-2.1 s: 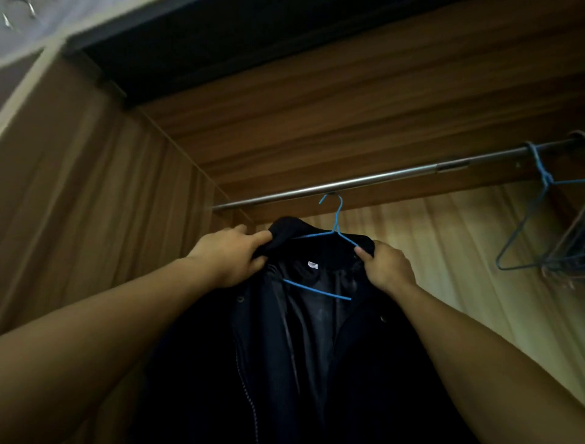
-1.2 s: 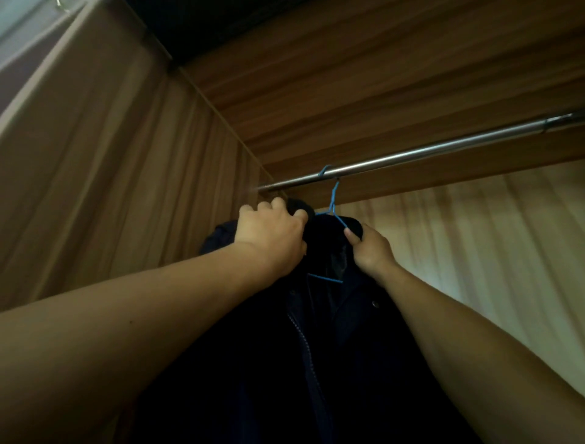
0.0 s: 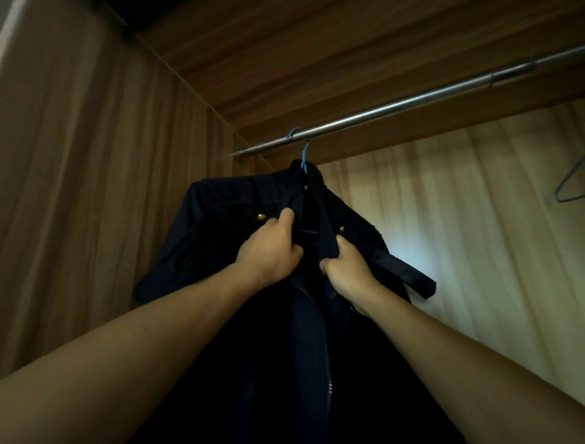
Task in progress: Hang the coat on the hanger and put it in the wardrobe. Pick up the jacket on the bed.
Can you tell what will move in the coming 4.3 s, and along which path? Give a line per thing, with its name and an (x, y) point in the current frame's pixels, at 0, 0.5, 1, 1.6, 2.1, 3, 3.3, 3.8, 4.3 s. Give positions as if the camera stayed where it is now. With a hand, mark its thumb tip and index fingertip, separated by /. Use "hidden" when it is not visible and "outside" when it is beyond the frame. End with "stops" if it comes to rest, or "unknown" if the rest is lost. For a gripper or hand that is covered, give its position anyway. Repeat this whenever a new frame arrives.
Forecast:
dark navy coat: (292, 316) (310, 320) (296, 351) (299, 407) (299, 407) hidden hidden hidden hidden
left hand: (297, 247)/(292, 229) (323, 244)/(319, 225) (310, 356)/(289, 300) outside outside unknown
right hand: (323, 268)/(313, 245) (325, 252)/(323, 222) (341, 348)/(346, 329) outside outside unknown

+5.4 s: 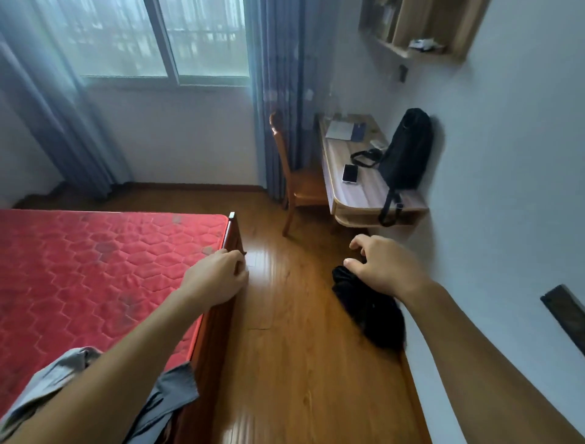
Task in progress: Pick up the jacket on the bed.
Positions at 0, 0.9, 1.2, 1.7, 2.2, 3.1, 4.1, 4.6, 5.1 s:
left hand: (247, 270)/(242, 264) (199, 154)/(194, 154) (201, 140)/(195, 142) (208, 111)/(202, 113) (192, 102)/(186, 105) (92, 96)/(85, 99) outside outside outside
right hand: (342, 259)/(349, 245) (246, 132)/(248, 128) (241, 121)/(242, 118) (244, 93)/(243, 93) (224, 87)/(224, 88) (105, 81)/(102, 82) outside outside outside

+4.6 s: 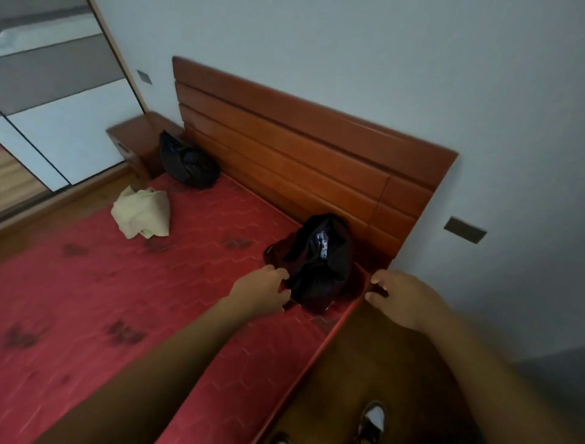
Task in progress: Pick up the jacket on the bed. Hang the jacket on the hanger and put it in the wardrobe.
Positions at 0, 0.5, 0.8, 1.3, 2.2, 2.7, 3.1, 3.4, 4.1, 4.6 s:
maroon jacket with printed black lining: (317, 261) (317, 261) (317, 261) (318, 260) (304, 215) (273, 248) (145, 346) outside hidden hidden
left hand: (288, 290)/(286, 276) (322, 260)/(316, 249) (319, 249)/(310, 235) (306, 254)/(292, 241) (257, 189)/(254, 186) (162, 210)/(125, 170) outside unknown
right hand: (365, 293)/(370, 280) (382, 246)/(381, 238) (359, 238)/(360, 233) (335, 242)/(346, 230) (330, 166)/(335, 162) (320, 135)/(286, 123) (103, 175)/(102, 152) outside unknown

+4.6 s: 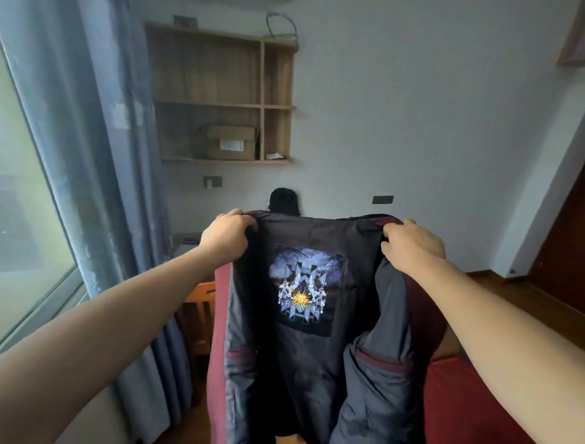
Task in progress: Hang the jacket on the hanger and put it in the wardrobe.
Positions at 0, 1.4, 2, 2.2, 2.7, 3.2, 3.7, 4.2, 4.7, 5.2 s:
maroon jacket with printed black lining: (320, 330) (334, 219) (367, 202) (378, 199) (405, 189) (441, 175) (505, 169) (553, 178) outside outside
left hand: (233, 235)/(257, 229) (311, 175)/(319, 175) (358, 167)/(365, 169) (371, 165)/(379, 167) (397, 155)/(403, 157) (435, 143)/(441, 145) (491, 136)/(498, 139) (539, 146)/(546, 148) outside outside
right hand: (390, 238)/(389, 237) (378, 186)/(380, 182) (410, 182)/(414, 178) (422, 179)/(426, 177) (448, 165)/(451, 163) (489, 152)/(492, 150) (554, 145)/(555, 143) outside outside outside

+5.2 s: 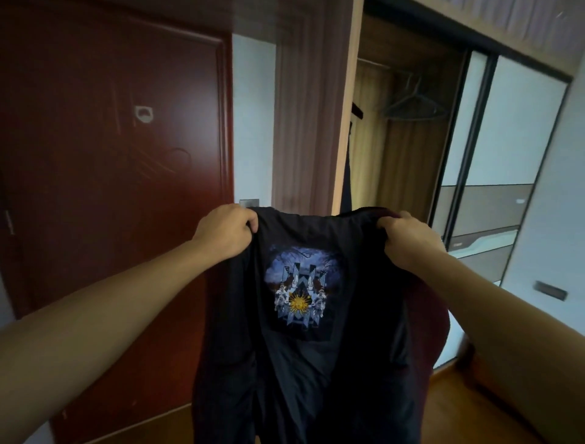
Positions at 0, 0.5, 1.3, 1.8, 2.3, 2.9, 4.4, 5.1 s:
maroon jacket with printed black lining: (315, 325) (357, 263) (423, 232) (424, 206) (403, 183) (385, 161) (379, 207) (384, 178)
left hand: (238, 226)/(256, 231) (319, 207)/(329, 211) (387, 189)/(394, 194) (376, 168)/(383, 172) (363, 144)/(369, 146) (346, 124)/(351, 122) (344, 197)/(349, 197) (369, 141)/(373, 142)
right hand: (390, 238)/(377, 226) (421, 219)/(416, 214) (464, 206)/(462, 203) (443, 181)/(439, 176) (421, 155)/(418, 149) (400, 126)/(396, 121) (375, 195)/(376, 196) (393, 126)/(395, 130)

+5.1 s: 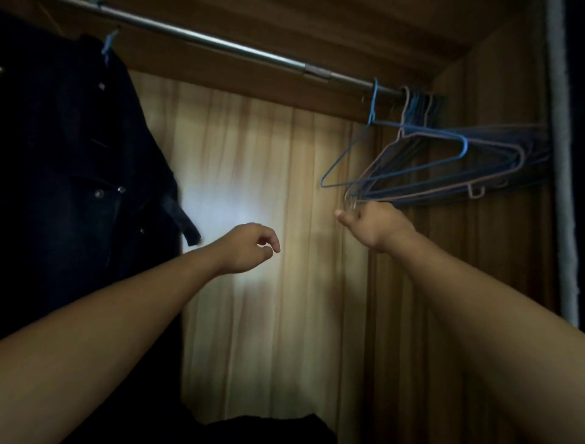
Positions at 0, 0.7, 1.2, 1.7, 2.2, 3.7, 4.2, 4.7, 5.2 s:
maroon jacket with printed black lining: (265, 430) (265, 430) (265, 430) (265, 430) (265, 430) outside outside outside outside
blue wire hanger: (384, 148) (403, 115) (375, 93) (270, 210) (256, 358) outside outside outside (251, 429)
left hand: (266, 251)/(278, 254) (266, 229)/(280, 231) (241, 230)/(257, 230) (250, 238)/(243, 216) (233, 348)/(246, 350) (257, 439)/outside outside/(207, 420) outside/(136, 443) (242, 366)/(229, 370)
right hand: (335, 208)/(358, 220) (394, 128)/(404, 101) (359, 128)/(342, 131) (304, 226)/(294, 227) (285, 387)/(288, 383) outside outside/(280, 442) outside/(296, 431) (257, 383)/(273, 369)

